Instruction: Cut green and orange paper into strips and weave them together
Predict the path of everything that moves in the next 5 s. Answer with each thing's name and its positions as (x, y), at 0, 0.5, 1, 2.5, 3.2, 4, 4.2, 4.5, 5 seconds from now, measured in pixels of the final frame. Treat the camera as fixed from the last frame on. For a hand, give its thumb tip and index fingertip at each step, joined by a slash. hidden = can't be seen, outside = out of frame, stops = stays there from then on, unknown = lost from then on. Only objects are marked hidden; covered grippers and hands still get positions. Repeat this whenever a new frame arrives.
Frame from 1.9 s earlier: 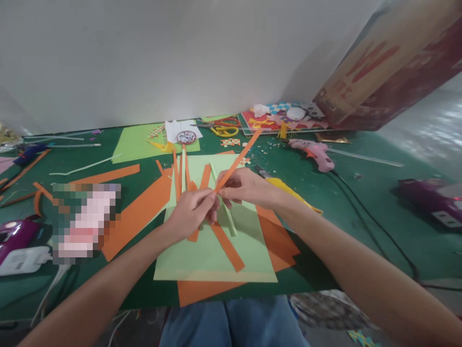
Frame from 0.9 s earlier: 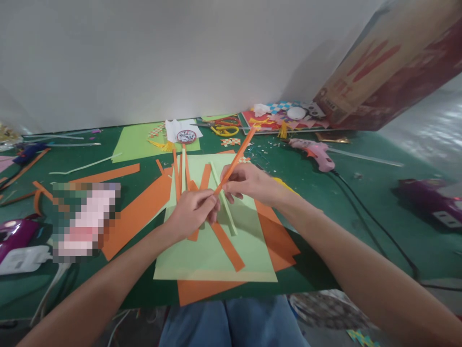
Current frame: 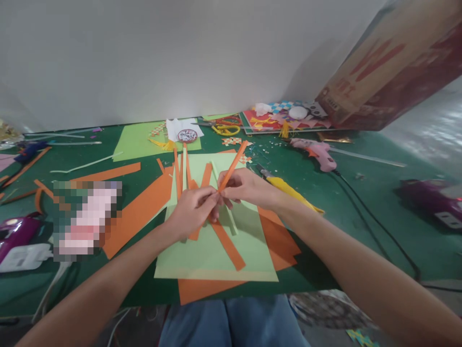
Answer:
narrow folded orange paper strip: (221, 188) (220, 190) (220, 189) (220, 192) (213, 207) (205, 209) (202, 219) (199, 230) (196, 234)
right hand: (224, 195)/(224, 197) (224, 187)/(228, 190) (214, 191)/(225, 196) (227, 191)/(225, 192) (226, 192)/(227, 195) (229, 186)/(228, 186) (224, 193)/(224, 193) (222, 197)/(221, 197) (229, 187)/(230, 187)

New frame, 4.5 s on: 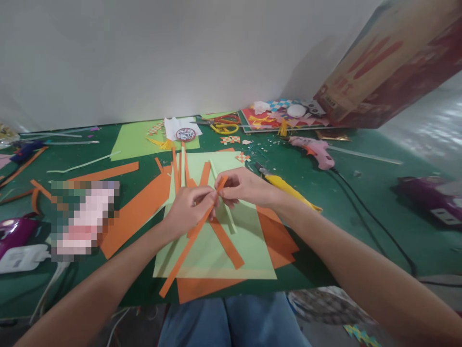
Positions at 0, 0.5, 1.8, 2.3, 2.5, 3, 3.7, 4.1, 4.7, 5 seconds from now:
narrow folded orange paper strip: (197, 229) (194, 234) (188, 229) (186, 233) (186, 234) (186, 234) (186, 234) (186, 229) (234, 246) (241, 247)
left hand: (216, 194)/(215, 211) (215, 195)/(214, 210) (217, 191)/(216, 207) (215, 193)/(215, 208) (216, 194)/(217, 207) (215, 194)/(217, 209) (217, 195)/(216, 210) (216, 190)/(218, 204) (223, 192)/(221, 209) (217, 188)/(215, 195)
right hand: (220, 196)/(219, 196) (228, 186)/(228, 186) (220, 172)/(224, 181) (215, 191)/(219, 192) (214, 192)/(222, 194) (213, 192)/(224, 193) (225, 193)/(224, 192) (226, 181)/(227, 181) (222, 188)/(222, 189) (220, 190)/(221, 192)

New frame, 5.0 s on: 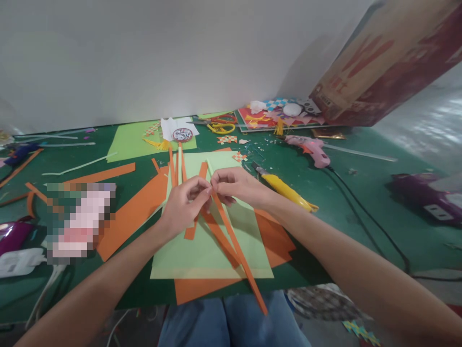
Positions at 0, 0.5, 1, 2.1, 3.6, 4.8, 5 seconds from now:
narrow folded orange paper strip: (238, 247) (237, 249) (238, 246) (226, 236) (208, 198) (191, 169) (186, 166)
left hand: (213, 188)/(211, 196) (215, 190)/(212, 199) (212, 188)/(210, 197) (213, 183)/(205, 189) (204, 175)/(198, 191) (207, 179)/(202, 193) (202, 174)/(199, 190)

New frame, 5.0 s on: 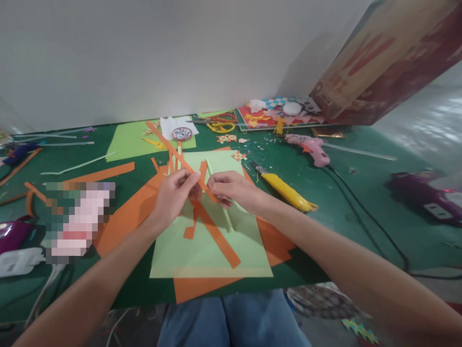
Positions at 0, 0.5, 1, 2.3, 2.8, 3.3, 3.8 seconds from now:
narrow folded orange paper strip: (185, 165) (167, 154) (212, 173) (224, 188) stops
wide orange paper strip: (208, 221) (208, 221) (208, 221) (206, 221) (209, 226) (206, 234) (219, 224)
left hand: (201, 173)/(198, 189) (191, 166)/(189, 182) (223, 202)/(213, 215) (187, 186)/(191, 172) (182, 189)/(193, 175) (189, 188)/(200, 177) (198, 175)/(199, 172)
right hand: (210, 191)/(214, 193) (212, 189)/(216, 190) (206, 176)/(219, 184) (209, 191)/(210, 191) (211, 190)/(210, 190) (195, 195)/(210, 203) (200, 189)/(213, 200)

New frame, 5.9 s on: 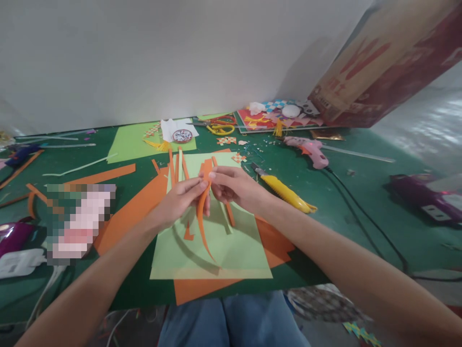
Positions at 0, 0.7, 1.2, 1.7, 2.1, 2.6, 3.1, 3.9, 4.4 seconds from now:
wide orange paper strip: (200, 217) (198, 217) (196, 205) (208, 191) (190, 217) (187, 225) stops
left hand: (212, 181)/(208, 197) (220, 192)/(210, 209) (218, 191)/(209, 208) (217, 192)/(210, 214) (219, 190)/(213, 198) (216, 193)/(213, 208) (212, 191)/(213, 208) stops
right hand: (205, 176)/(216, 184) (209, 174)/(220, 181) (217, 163)/(226, 171) (231, 147)/(232, 151) (206, 175)/(217, 184) (206, 178)/(215, 183) (203, 182)/(213, 189) stops

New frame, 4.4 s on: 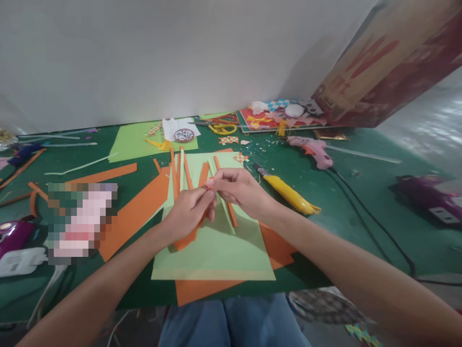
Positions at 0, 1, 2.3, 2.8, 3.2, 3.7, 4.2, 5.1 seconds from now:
wide orange paper strip: (188, 227) (194, 220) (198, 211) (202, 209) (203, 206) (204, 201) (208, 198) (210, 186)
right hand: (206, 180)/(216, 190) (209, 172)/(225, 181) (206, 181)/(216, 188) (205, 179)/(222, 186) (207, 177)/(221, 185) (205, 180)/(217, 187) (207, 176)/(222, 184) (205, 178)/(215, 185)

